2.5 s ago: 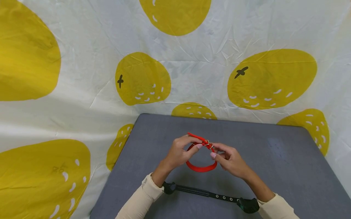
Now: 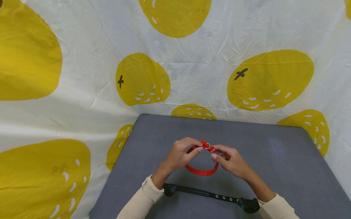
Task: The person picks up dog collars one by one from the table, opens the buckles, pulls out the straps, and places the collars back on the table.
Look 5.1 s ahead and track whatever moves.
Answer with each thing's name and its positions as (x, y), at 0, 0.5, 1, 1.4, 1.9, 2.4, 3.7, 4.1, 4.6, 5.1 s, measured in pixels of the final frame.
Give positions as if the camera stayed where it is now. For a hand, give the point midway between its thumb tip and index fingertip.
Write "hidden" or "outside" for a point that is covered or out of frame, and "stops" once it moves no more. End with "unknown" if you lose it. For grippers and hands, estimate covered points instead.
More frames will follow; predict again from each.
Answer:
left hand: (206, 150) (206, 150) (206, 151) (206, 153) (206, 152) (206, 153) (208, 156) (207, 156) (206, 156) (209, 158)
right hand: (215, 155) (214, 154) (214, 155) (214, 157) (214, 156) (213, 157) (212, 159) (211, 161) (211, 160) (209, 161)

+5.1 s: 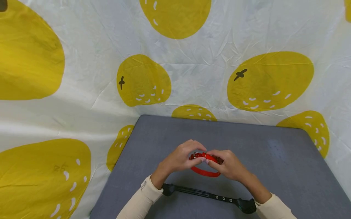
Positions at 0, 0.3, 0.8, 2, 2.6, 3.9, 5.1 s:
red dog collar: (206, 173) (206, 173) (207, 172) (205, 171) (206, 169) (208, 166) (213, 161)
left hand: (209, 158) (210, 159) (209, 156) (209, 157) (209, 158) (205, 155) (201, 149)
right hand: (208, 161) (208, 161) (209, 161) (209, 161) (211, 161) (219, 154) (227, 150)

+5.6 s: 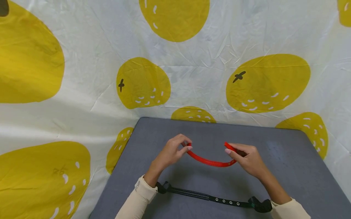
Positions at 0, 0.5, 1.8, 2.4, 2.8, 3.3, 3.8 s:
left hand: (195, 148) (190, 148) (174, 150) (169, 150) (168, 151) (168, 152) (167, 154)
right hand: (231, 150) (237, 149) (251, 150) (251, 157) (253, 163) (252, 170) (252, 172)

